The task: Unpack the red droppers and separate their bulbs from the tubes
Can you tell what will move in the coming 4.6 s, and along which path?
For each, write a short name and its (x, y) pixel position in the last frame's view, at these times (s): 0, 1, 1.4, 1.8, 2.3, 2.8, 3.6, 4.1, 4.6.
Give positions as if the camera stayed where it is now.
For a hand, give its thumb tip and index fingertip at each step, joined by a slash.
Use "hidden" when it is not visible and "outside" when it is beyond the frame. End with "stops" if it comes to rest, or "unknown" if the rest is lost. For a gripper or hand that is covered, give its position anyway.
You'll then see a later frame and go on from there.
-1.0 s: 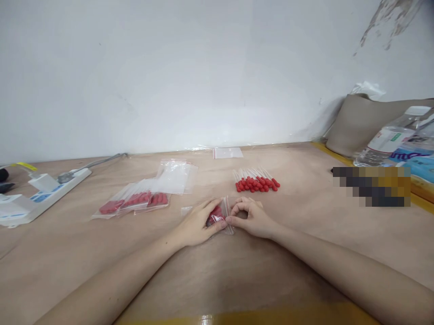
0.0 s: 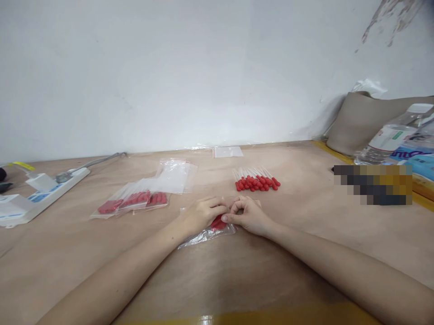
clear zip bag: (209, 227) (206, 229) (206, 229) (204, 229) (206, 225) (209, 221) (212, 218) stops
small bunch of red-bulb droppers: hidden hidden hidden hidden hidden hidden (223, 206) (246, 155) hidden
left hand: (224, 214)/(226, 216) (221, 215)/(225, 216) (221, 215)/(221, 219) (217, 213)/(219, 216) (213, 210)/(217, 201) (214, 234)/(214, 204) (213, 231)/(213, 204) stops
right hand: (223, 215)/(232, 220) (231, 215)/(230, 220) (231, 216)/(232, 223) (231, 215)/(230, 221) (228, 209)/(222, 217) (222, 225)/(222, 213) (226, 209)/(229, 202) (254, 153)/(258, 150) (230, 187)/(231, 188)

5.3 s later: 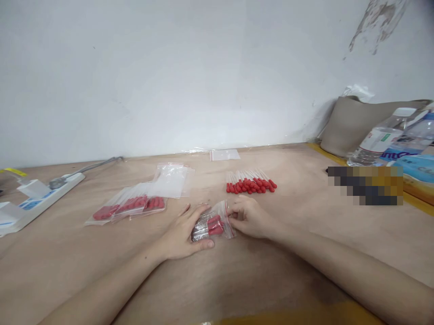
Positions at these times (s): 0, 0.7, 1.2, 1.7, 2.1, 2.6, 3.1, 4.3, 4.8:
clear zip bag: (210, 224) (213, 226) (215, 227) hidden hidden hidden hidden (212, 230) (207, 233)
small bunch of red-bulb droppers: hidden (216, 231) (231, 212) (241, 166) (232, 185) hidden hidden hidden hidden
red-bulb dropper: hidden hidden (217, 233) (217, 233) (217, 233) (217, 233) (234, 214) hidden hidden
right hand: (229, 219)/(227, 223) (219, 238)/(222, 229) (239, 209)/(237, 205) (245, 167)/(240, 164) (233, 188)/(231, 190) (235, 222)/(233, 222) (241, 211)/(242, 210) (230, 240)/(218, 230) (232, 235)/(221, 225)

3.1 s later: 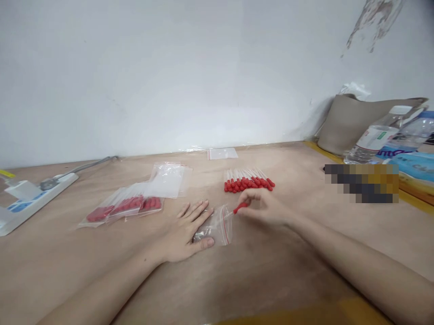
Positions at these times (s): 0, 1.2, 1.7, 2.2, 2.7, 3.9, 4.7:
clear zip bag: hidden (209, 231) (204, 235) (168, 175) (173, 180) stops
clear zip bag: (130, 200) (130, 200) (130, 200) (130, 200) (130, 200) (113, 200) (205, 230)
right hand: (239, 210)/(241, 210) (228, 240)/(216, 230) (230, 235)/(219, 225) (233, 222)/(225, 217) stops

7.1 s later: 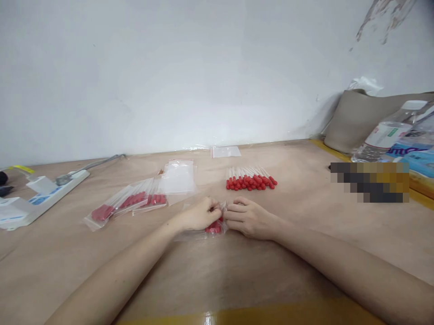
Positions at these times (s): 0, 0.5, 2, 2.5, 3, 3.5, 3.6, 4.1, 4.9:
clear zip bag: (204, 225) (206, 224) (214, 221) (213, 218) (208, 215) stops
small bunch of red-bulb droppers: hidden hidden (223, 216) (229, 204) (258, 155) (234, 180) (233, 180) hidden hidden
left hand: (217, 211)/(212, 217) (214, 221)/(215, 206) (216, 233)/(214, 209) (212, 228)/(210, 207) (208, 226)/(207, 206) (208, 226)/(208, 205) (208, 227)/(207, 205) (210, 233)/(211, 204) (211, 226)/(213, 204)
right hand: (231, 222)/(231, 226) (225, 212)/(221, 217) (229, 224)/(225, 216) (236, 207)/(232, 197) (266, 153)/(264, 146) (235, 181)/(229, 178) (234, 179)/(229, 174) (225, 214)/(221, 215) (223, 232)/(217, 218)

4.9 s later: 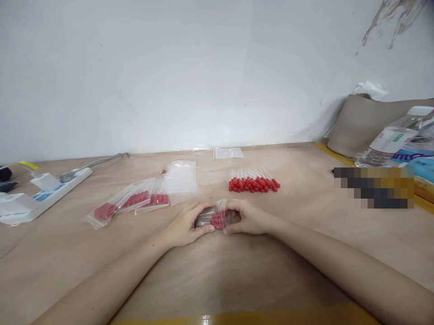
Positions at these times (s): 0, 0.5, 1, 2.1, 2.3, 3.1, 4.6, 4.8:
clear zip bag: (212, 218) (213, 217) (213, 216) (213, 215) (213, 215) (210, 221) (178, 180) (178, 180)
clear zip bag: (111, 206) (111, 206) (111, 206) (111, 206) (111, 206) (111, 206) hidden (124, 192)
bunch of red-bulb droppers: (214, 219) (217, 214) (226, 211) (255, 182) (254, 180) hidden hidden hidden
right hand: (226, 234)/(220, 220) (224, 221)/(223, 216) (228, 203)/(227, 204) (251, 180)/(245, 176) (248, 179)/(244, 174) (226, 229)/(218, 221) (229, 218)/(227, 215) (229, 217)/(227, 215)

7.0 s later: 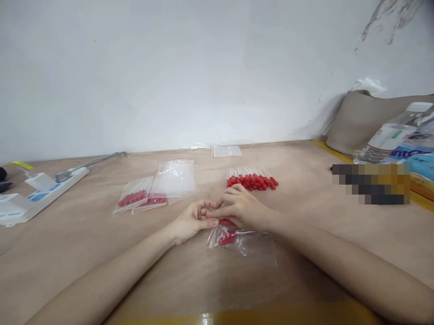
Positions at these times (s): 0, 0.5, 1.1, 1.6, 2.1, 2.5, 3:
clear zip bag: (241, 241) (242, 247) (242, 248) (238, 248) (224, 216) (221, 211) (223, 210)
left hand: (221, 223)/(217, 208) (220, 227)/(217, 212) (222, 228)/(222, 220) (224, 222)/(221, 220) (206, 210)/(212, 205) (208, 209)/(218, 205) (212, 214)/(215, 212)
right hand: (220, 217)/(211, 219) (221, 220)/(216, 223) (221, 226)/(222, 228) (222, 225)/(218, 230) (228, 215)/(223, 205) (229, 221)/(229, 204) (228, 213)/(229, 205)

